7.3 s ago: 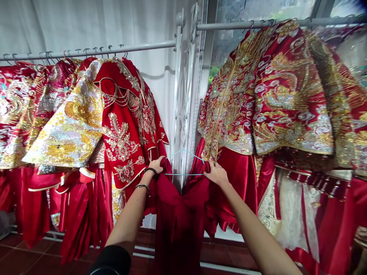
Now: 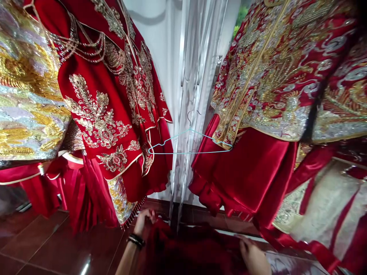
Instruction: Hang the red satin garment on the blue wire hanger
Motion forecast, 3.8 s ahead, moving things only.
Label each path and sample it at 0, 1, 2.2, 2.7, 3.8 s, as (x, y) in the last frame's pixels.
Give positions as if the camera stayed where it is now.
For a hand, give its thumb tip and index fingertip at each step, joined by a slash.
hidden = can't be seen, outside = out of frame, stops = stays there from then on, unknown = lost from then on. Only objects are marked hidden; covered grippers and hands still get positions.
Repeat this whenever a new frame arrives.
dark red satin garment: (189, 254) (196, 253) (184, 223) (191, 222) (197, 234)
blue wire hanger: (190, 143) (190, 143) (190, 143) (190, 143) (196, 149)
left hand: (152, 215)/(153, 218) (159, 189)/(167, 177) (153, 156)/(152, 151) (157, 153)/(156, 150) (170, 160)/(164, 157)

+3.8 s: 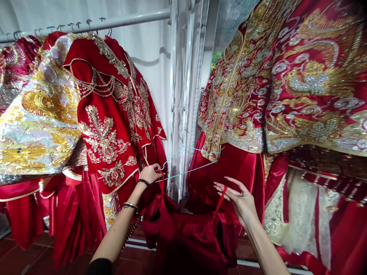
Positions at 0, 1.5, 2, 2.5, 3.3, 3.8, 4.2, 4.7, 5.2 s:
dark red satin garment: (189, 243) (189, 241) (191, 239) (189, 227) (183, 226) (183, 223) (178, 223) (181, 225) (185, 214)
blue wire hanger: (185, 162) (187, 159) hidden hidden (181, 159) (178, 159) (180, 161) (179, 160) (183, 160)
left hand: (164, 174)/(159, 172) (162, 168)/(162, 163) unknown
right hand: (224, 187)/(226, 178) (227, 193)/(228, 185) (230, 196)/(231, 189) (220, 189)/(218, 183) (213, 192)/(215, 186) (217, 197)/(220, 193) (218, 198)/(222, 194) (221, 202)/(225, 197) (225, 181)/(230, 169)

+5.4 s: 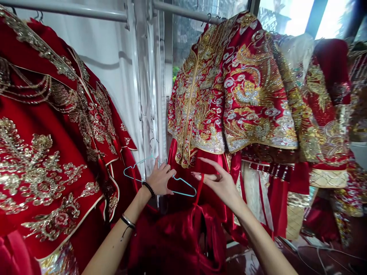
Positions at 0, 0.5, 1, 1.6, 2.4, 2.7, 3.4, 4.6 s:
dark red satin garment: (175, 243) (173, 238) (174, 242) (162, 237) (163, 237) (164, 244) (157, 248) (155, 255)
left hand: (174, 195)/(174, 175) (179, 188)/(178, 172) (182, 188)/(180, 170) (178, 183)/(179, 170) (179, 180)/(179, 166) (177, 183)/(177, 169) (134, 221)/(133, 235) (107, 221)/(113, 216)
right hand: (198, 177)/(199, 159) (192, 171)/(195, 156) (189, 172)/(189, 159) (179, 180)/(176, 174) (180, 169)/(178, 169) (175, 178)/(178, 173) (176, 177)/(175, 174) (177, 177)/(177, 176)

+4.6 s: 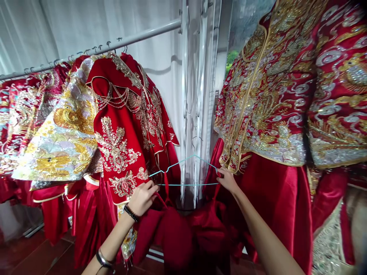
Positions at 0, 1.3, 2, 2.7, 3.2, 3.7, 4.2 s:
dark red satin garment: (186, 238) (173, 231) (182, 229) (185, 226) (182, 226) (190, 232) (192, 229)
left hand: (153, 193)/(157, 191) (145, 173)/(144, 167) (170, 174)/(166, 160) (164, 173)/(174, 161) (169, 174)/(169, 161) (167, 167)/(170, 164) (172, 167)/(173, 167)
right hand: (219, 178)/(219, 177) (211, 177)/(212, 177) (212, 179)/(212, 178) (215, 179)/(214, 178) (216, 181)/(214, 178) (217, 182)/(218, 175) (238, 231)/(226, 225)

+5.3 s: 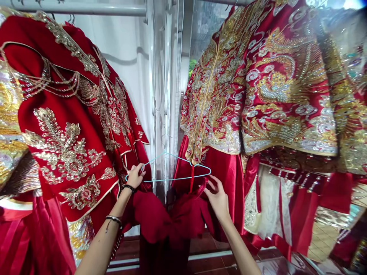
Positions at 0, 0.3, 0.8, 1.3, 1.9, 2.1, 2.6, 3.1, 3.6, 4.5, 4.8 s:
dark red satin garment: (169, 229) (172, 225) (178, 227) (174, 223) (176, 221) (175, 221) (172, 221) (170, 223) (168, 226) stops
right hand: (203, 187)/(210, 177) (214, 178)/(228, 168) (208, 171)/(205, 158) (203, 169)/(195, 160) (202, 164)/(193, 152) (201, 166)/(190, 154) (197, 169)/(186, 156) (198, 163)/(194, 161) (196, 165)/(196, 166) (196, 167)/(194, 164) (196, 168)/(194, 165)

